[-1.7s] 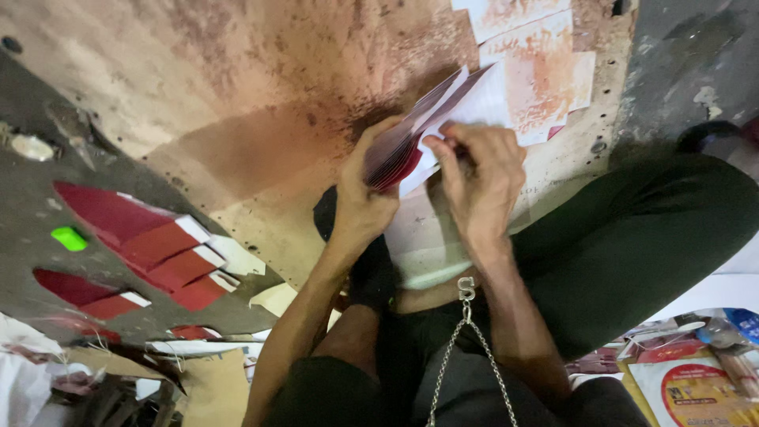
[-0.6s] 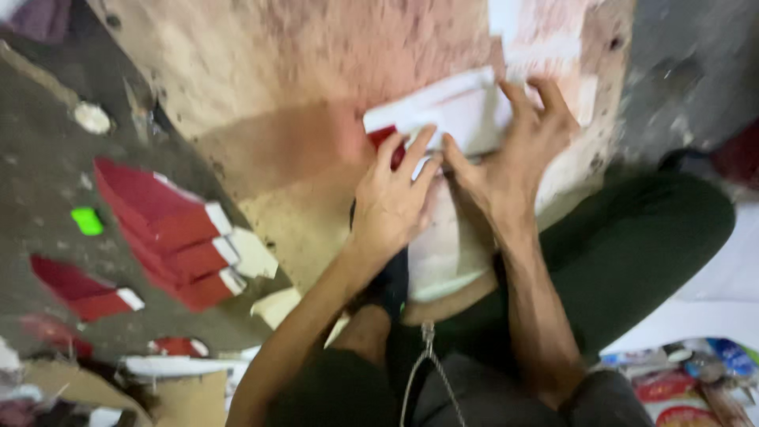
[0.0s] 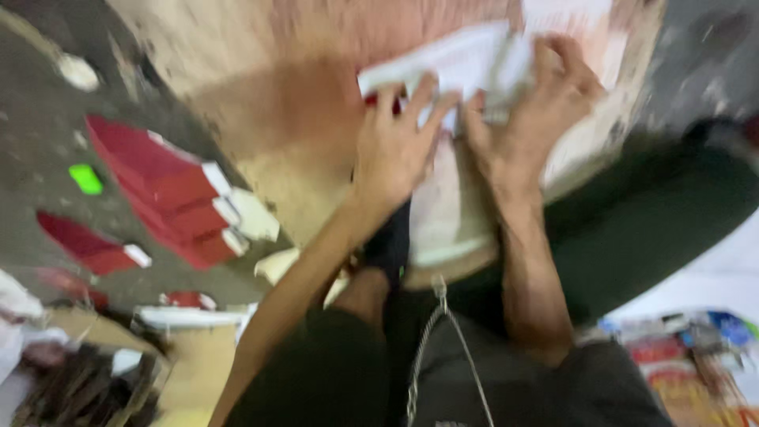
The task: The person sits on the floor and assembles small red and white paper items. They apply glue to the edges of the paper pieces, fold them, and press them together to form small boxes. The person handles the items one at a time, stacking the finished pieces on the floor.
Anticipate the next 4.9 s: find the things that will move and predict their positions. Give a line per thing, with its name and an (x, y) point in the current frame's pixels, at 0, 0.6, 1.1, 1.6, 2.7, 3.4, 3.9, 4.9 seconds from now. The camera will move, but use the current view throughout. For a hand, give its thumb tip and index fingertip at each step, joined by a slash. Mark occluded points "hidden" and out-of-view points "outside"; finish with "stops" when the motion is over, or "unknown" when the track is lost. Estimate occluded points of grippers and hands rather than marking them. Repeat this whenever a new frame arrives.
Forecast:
stack of red and white paper box blanks: (441, 76) (445, 109) stops
round black weight with brown top: hidden outside outside (730, 19) (507, 119) (488, 164) (459, 146) (532, 108)
left hand: (436, 154)/(452, 109) (430, 162)/(443, 127) (431, 155)/(431, 127) (438, 160)/(438, 127) (432, 161)/(444, 115) (431, 173)/(409, 104) (416, 132)/(392, 64) (415, 163)/(448, 121)
right hand: (463, 121)/(517, 70) outside unknown

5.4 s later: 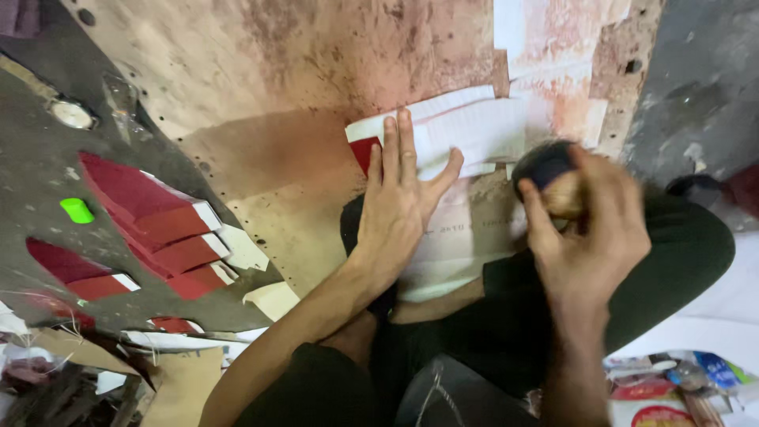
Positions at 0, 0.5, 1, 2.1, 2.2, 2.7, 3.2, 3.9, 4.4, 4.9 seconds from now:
stack of red and white paper box blanks: (441, 133) (441, 133) (441, 133) (441, 133) (441, 133) (467, 160) (484, 152) (467, 178) (397, 231) (374, 224)
smaller stack of red and white paper box blanks: hidden hidden hidden hidden hidden (338, 104) (229, 91) stops
round black weight with brown top: (553, 180) (502, 136) (496, 164) hidden hidden hidden hidden hidden outside hidden
left hand: (414, 179)/(449, 141) (433, 177)/(407, 98) (435, 189)/(400, 116) (410, 170)/(423, 124) (409, 168)/(433, 122) (337, 151)/(305, 77) (439, 153)/(475, 67) (442, 183)/(383, 107) (387, 262)/(380, 233) (354, 246)/(353, 236)
right hand: (522, 174)/(565, 144) (475, 117)/(547, 75) (488, 163)/(541, 144) (539, 182)/(563, 133) (535, 199)/(547, 153) (458, 202)/(495, 122) (462, 208)/(518, 161) (483, 201)/(493, 187) (422, 248)/(429, 234) (377, 259)/(407, 226)

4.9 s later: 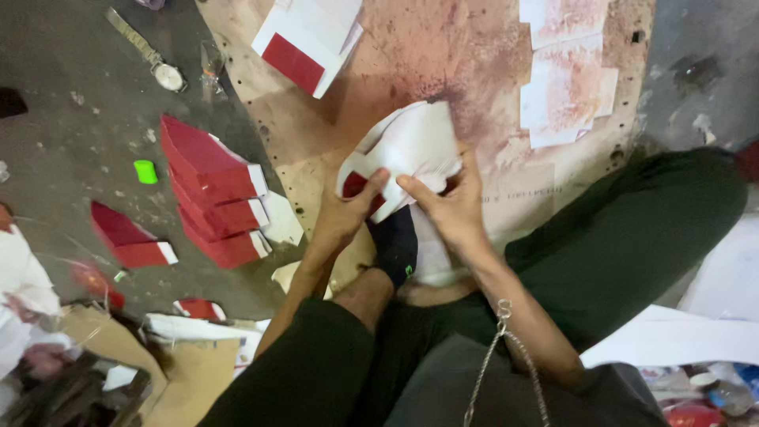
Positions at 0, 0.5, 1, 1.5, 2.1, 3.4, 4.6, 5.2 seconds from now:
stack of red and white paper box blanks: (403, 158) (407, 141) (396, 115) (388, 133) (396, 119) (391, 122) (375, 121) (361, 122)
left hand: (382, 189)/(381, 182) (379, 163)/(379, 143) (371, 146)/(363, 125) (372, 159)/(367, 145) (374, 156)/(371, 138) (381, 144)/(372, 131) (370, 154)/(364, 132) (349, 152)/(338, 129)
right hand: (404, 181)/(433, 154) (476, 154)/(460, 142) (466, 145)/(456, 129) (457, 156)/(463, 132) (441, 156)/(434, 142) (443, 137)/(442, 118) (436, 176)/(455, 148) (496, 140)/(495, 129)

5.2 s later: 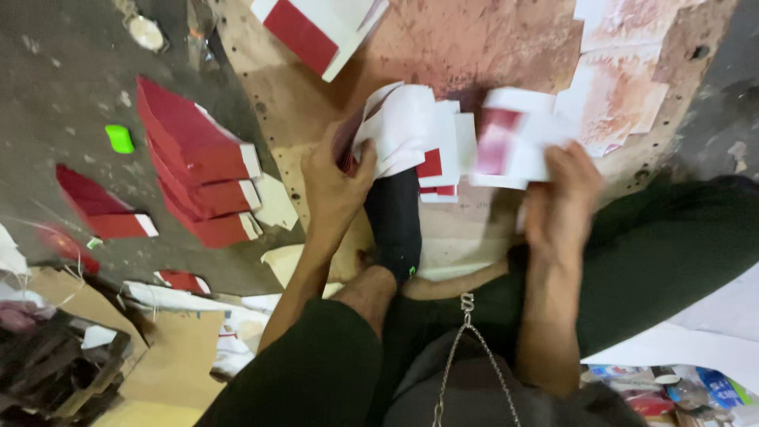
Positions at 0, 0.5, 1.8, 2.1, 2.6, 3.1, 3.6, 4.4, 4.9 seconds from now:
stack of red and white paper box blanks: (389, 128) (379, 122) (431, 139) (415, 138) (407, 134) (418, 128) (432, 148) (417, 135) (409, 127)
single red and white paper box blank: (522, 140) (453, 150) hidden hidden hidden hidden hidden hidden hidden
left hand: (364, 150)/(352, 124) (382, 161)/(384, 149) (405, 129)/(393, 98) (397, 140)/(389, 120) (401, 172)/(399, 156) (400, 160)/(395, 146) (408, 176)/(393, 146) (398, 146)/(379, 117) (394, 136)/(381, 120)
right hand: (533, 154)/(532, 140) (450, 185)/(458, 172) (474, 142)/(472, 119) (463, 160)/(463, 146) (466, 191)/(465, 170) (461, 190)/(462, 174) (459, 185)/(459, 165) (447, 155)/(449, 135) (452, 164)/(458, 140)

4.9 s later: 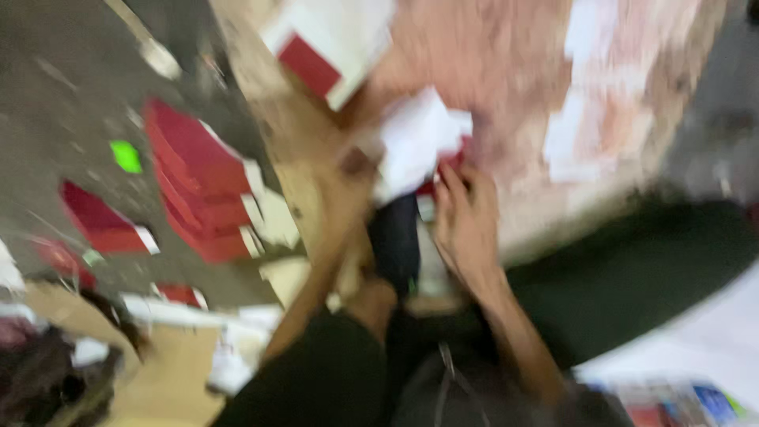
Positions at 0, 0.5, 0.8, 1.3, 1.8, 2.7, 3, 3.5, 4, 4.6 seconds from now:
stack of red and white paper box blanks: (406, 145) (397, 154) (413, 154) (424, 145) (418, 183) (418, 153) (390, 138) (379, 141) (324, 116) (390, 145)
left hand: (392, 154)/(380, 139) (396, 180)/(386, 160) (398, 184)/(384, 170) (412, 162)/(395, 138) (393, 208)/(397, 176) (396, 179)/(383, 157) (382, 170)/(376, 154) (379, 176)/(373, 160) (317, 165)/(311, 149) (370, 160)/(359, 149)
right hand: (446, 179)/(452, 157) (446, 206)/(451, 187) (442, 203)/(448, 186) (445, 183)/(458, 156) (421, 201)/(447, 176) (446, 186)/(446, 165) (440, 200)/(443, 185) (439, 201)/(441, 185) (418, 192)/(431, 169) (450, 181)/(453, 166)

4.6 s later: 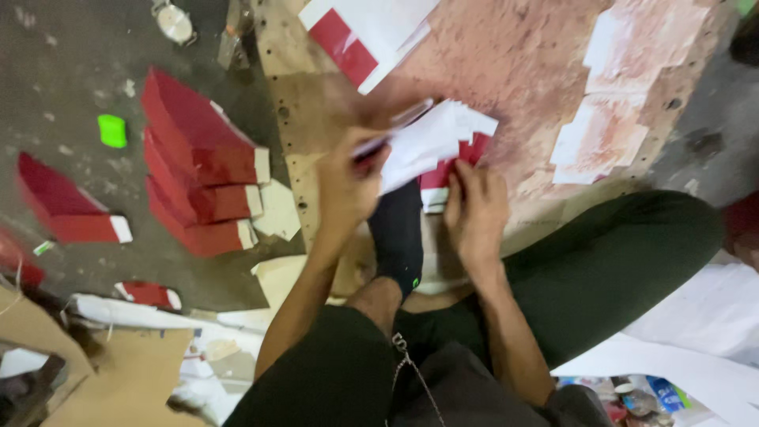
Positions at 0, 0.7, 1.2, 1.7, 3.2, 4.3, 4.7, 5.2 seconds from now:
stack of red and white paper box blanks: (413, 142) (427, 172) (420, 166) (422, 160) (399, 156) (423, 161) (407, 140) (432, 178)
left hand: (391, 155)/(380, 143) (400, 160)/(388, 136) (416, 144)/(396, 118) (416, 138)/(390, 116) (399, 161)/(385, 154) (404, 162)/(395, 150) (412, 157)/(390, 151) (421, 176)/(397, 130)
right hand: (465, 183)/(470, 169) (455, 167)/(462, 142) (446, 162)/(460, 130) (452, 161)/(460, 134) (441, 209)/(449, 187) (447, 187)/(466, 176) (444, 196)/(456, 176) (451, 198)/(446, 173)

